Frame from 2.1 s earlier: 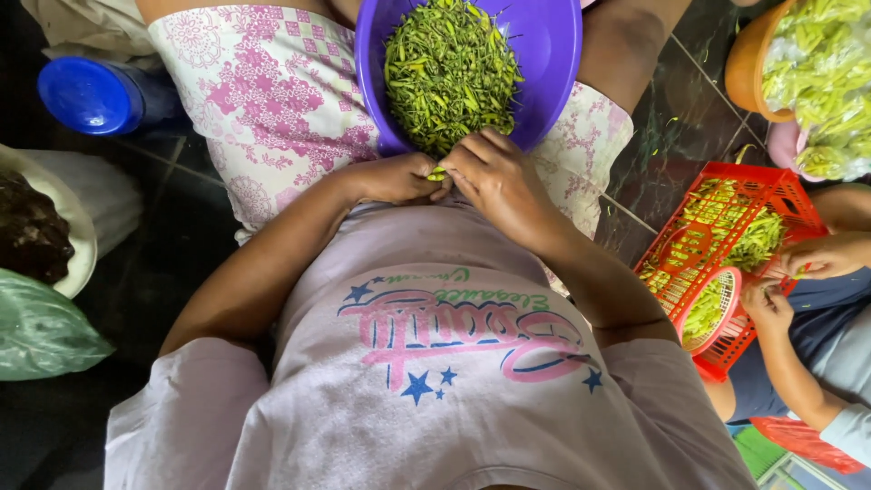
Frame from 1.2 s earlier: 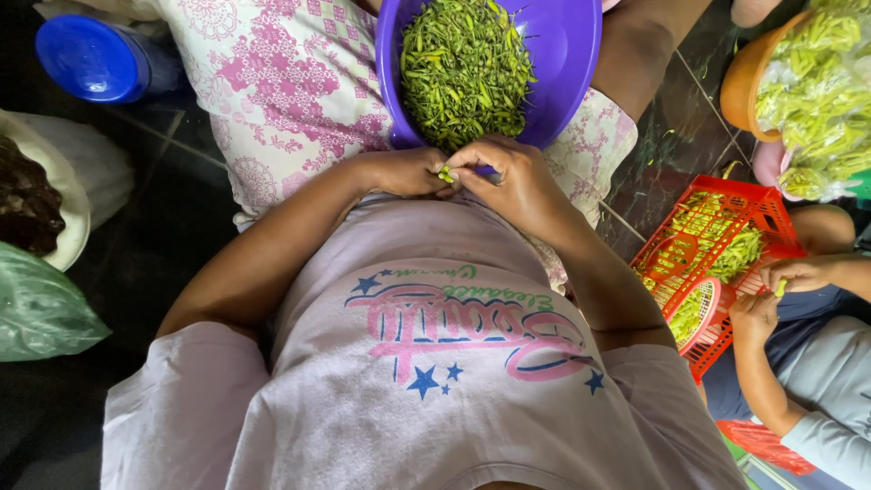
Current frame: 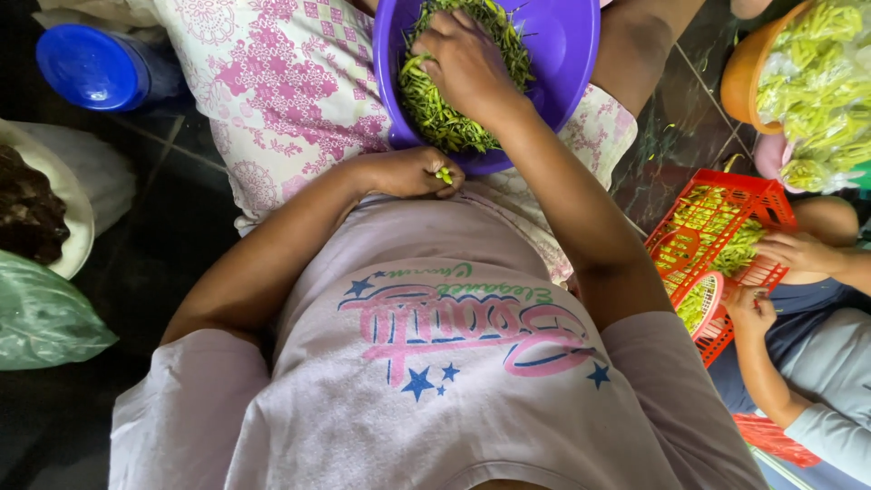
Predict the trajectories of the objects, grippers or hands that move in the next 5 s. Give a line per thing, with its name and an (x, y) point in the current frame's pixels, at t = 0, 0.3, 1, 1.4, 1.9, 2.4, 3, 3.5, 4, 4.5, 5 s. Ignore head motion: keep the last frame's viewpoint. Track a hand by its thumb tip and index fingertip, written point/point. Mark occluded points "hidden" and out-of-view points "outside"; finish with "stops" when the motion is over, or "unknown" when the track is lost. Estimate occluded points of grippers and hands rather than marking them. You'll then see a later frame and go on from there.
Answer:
small bunch of green chilies: (444, 174) (444, 174) (443, 173) (443, 174) (442, 174) (441, 172) (442, 171) (495, 133) hidden hidden hidden
green chili pepper: hidden (486, 106) (483, 112) (460, 168) hidden hidden hidden hidden hidden hidden hidden
right hand: (427, 61)/(423, 51) (467, 107)/(469, 103) (480, 107)/(482, 106) (471, 171)/(471, 165) (456, 173)/(463, 177) (457, 174)/(465, 174) (456, 177)/(450, 138) (492, 141)/(493, 135) (495, 94)/(493, 102) (479, 108)/(484, 94) (490, 135)/(485, 120)

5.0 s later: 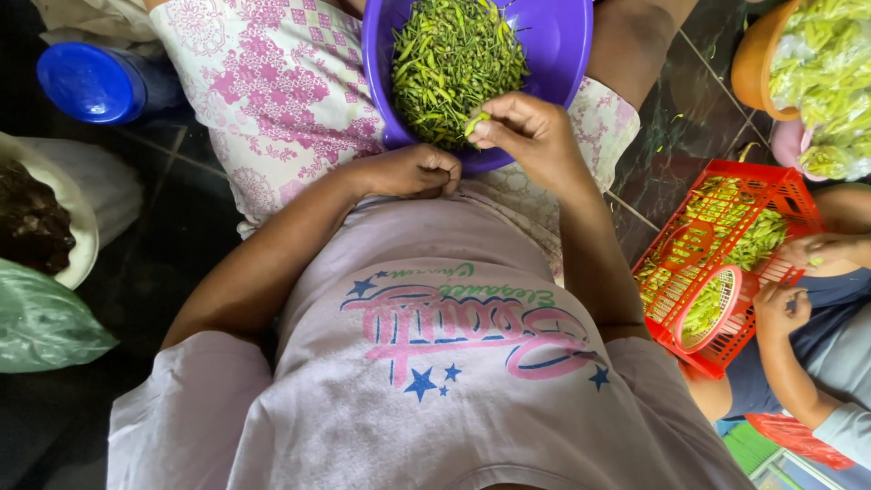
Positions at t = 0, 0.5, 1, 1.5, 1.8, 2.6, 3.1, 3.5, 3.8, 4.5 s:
small bunch of green chilies: (475, 124) (449, 166) (445, 167) (441, 167) (449, 162) (440, 175) (437, 173) (435, 170) (433, 169) (444, 176)
left hand: (443, 181)/(446, 198) (443, 180)/(435, 196) (439, 178)/(433, 190) (442, 178)/(434, 189) (443, 179)/(433, 193) (439, 186)/(430, 197) (438, 187)/(431, 200) (441, 189)/(431, 203) (441, 184)/(424, 198) (439, 180)/(428, 195)
right hand: (484, 130)/(477, 115) (449, 174)/(446, 163) (449, 169)/(452, 165) (498, 145)/(475, 114) (489, 157)/(467, 150) (454, 173)/(446, 171) (448, 174)/(442, 176) (442, 172)/(434, 170) (448, 170)/(447, 165) (445, 155)/(434, 153)

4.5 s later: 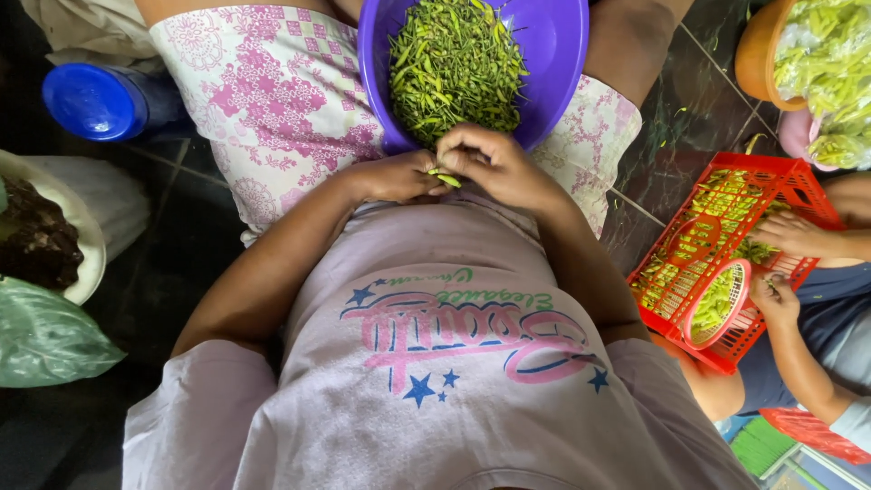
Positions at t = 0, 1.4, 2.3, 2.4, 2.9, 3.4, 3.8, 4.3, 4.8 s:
purple plastic bowl of green chilies: (474, 57) (474, 57) (474, 57) (474, 57) (474, 49) (539, 7) (513, 28) (496, 46) (493, 56)
small bunch of green chilies: (445, 177) hidden (563, 42) hidden hidden hidden hidden hidden hidden
left hand: (441, 181)/(429, 196) (441, 185)/(436, 201) (440, 182)/(437, 201) (442, 183)/(436, 198) (436, 181)/(430, 195) (408, 172)/(404, 193) (408, 172)/(406, 195) (401, 174)/(408, 180) (403, 175)/(405, 191)
right hand: (444, 156)/(433, 155) (484, 118)/(474, 112) (569, 52)/(564, 42) outside/(660, 2) (559, 62)/(566, 28) (604, 72)/(620, 43) (579, 95)/(600, 60) (555, 116)/(579, 85) (546, 128)/(568, 101)

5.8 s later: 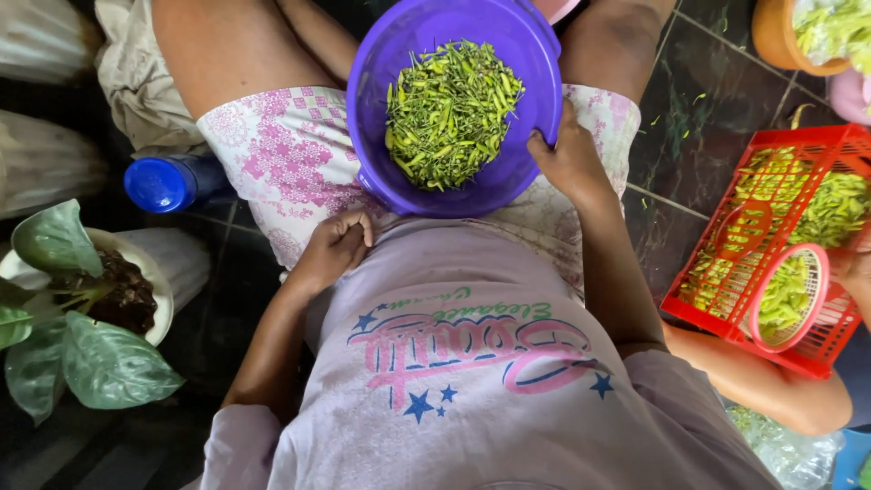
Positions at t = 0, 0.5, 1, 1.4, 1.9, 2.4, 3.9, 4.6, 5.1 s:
small bunch of green chilies: hidden hidden hidden hidden hidden (458, 109) (441, 173) stops
left hand: (363, 228)/(374, 245) (366, 223)/(379, 242) (367, 220)/(379, 240) (402, 187)/(412, 207) (416, 146)/(427, 165) (430, 150)/(446, 152) (436, 184)/(447, 173) (435, 170)/(443, 142) (439, 181)/(444, 155)
right hand: (532, 134)/(554, 99) (402, 135)/(390, 120) (405, 175)/(404, 170) (406, 163)/(405, 162) (439, 128)/(428, 121) (475, 111)/(469, 97) (427, 131)/(443, 117) (463, 169)/(456, 161) (449, 173)/(440, 165)

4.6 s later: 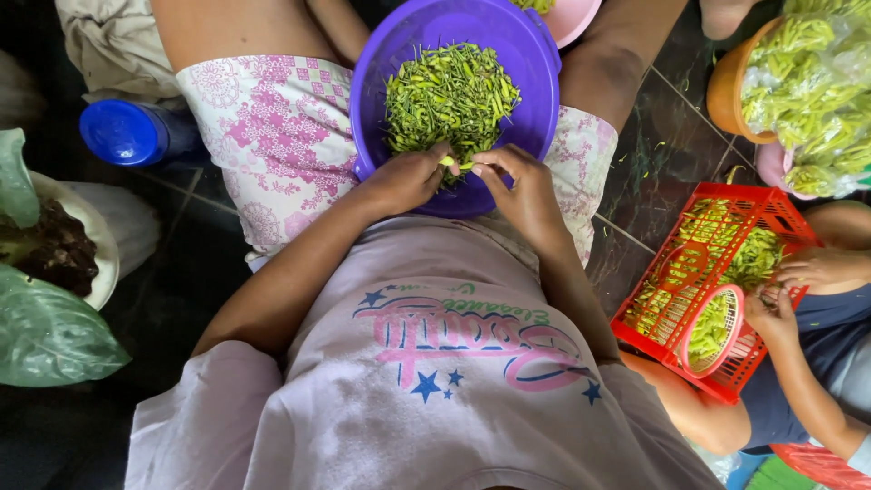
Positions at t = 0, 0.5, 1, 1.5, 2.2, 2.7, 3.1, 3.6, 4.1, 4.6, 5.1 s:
small bunch of green chilies: (450, 163) (451, 166) (452, 169) (452, 178) (454, 172) (452, 172) (451, 173) (445, 176) (451, 180) (455, 182) (469, 148)
left hand: (438, 165)/(448, 140) (441, 177)/(446, 152) (439, 176)/(447, 159) (439, 179)/(450, 167) (441, 184)/(451, 173) (441, 179)/(453, 176) (440, 178)/(453, 162) (444, 183)/(441, 188) (443, 185)/(441, 197) (442, 184)/(444, 197) (445, 185)/(442, 187)
right hand: (477, 169)/(473, 159) (461, 170)/(454, 161) (463, 174)/(471, 167) (479, 165)/(475, 163) (459, 115)/(465, 116) (493, 146)/(482, 136) (458, 170)/(455, 164) (448, 174)/(446, 170) (461, 172)/(465, 170) (482, 158)/(483, 129) (447, 179)/(448, 170)

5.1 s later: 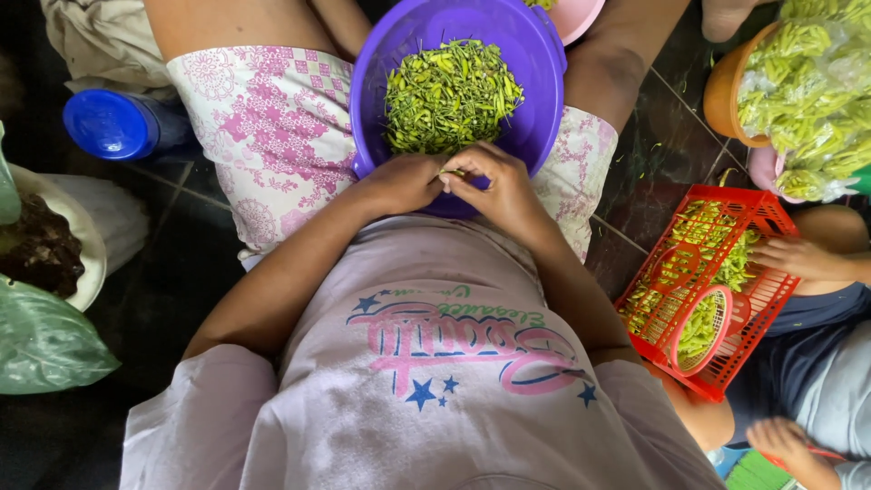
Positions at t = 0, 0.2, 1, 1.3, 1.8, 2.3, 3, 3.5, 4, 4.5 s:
green chili pepper: hidden hidden hidden (476, 129) hidden hidden (457, 163) (453, 169) (453, 171) (445, 173)
left hand: (442, 182)/(439, 183) (439, 180)/(449, 180) (439, 184)/(447, 191) (443, 182)/(446, 191) (441, 179)/(445, 190) (445, 182)/(447, 193) (448, 186)/(444, 189) (448, 183)/(452, 158) (451, 177)/(449, 182) (442, 173)/(436, 190)
right hand: (446, 177)/(447, 167) (495, 138)/(491, 123) (457, 86)/(456, 72) (483, 136)/(476, 121) (499, 131)/(490, 116) (491, 159)/(491, 152) (466, 180)/(463, 155) (472, 166)/(465, 155) (461, 175)/(464, 166) (469, 163)/(466, 149)

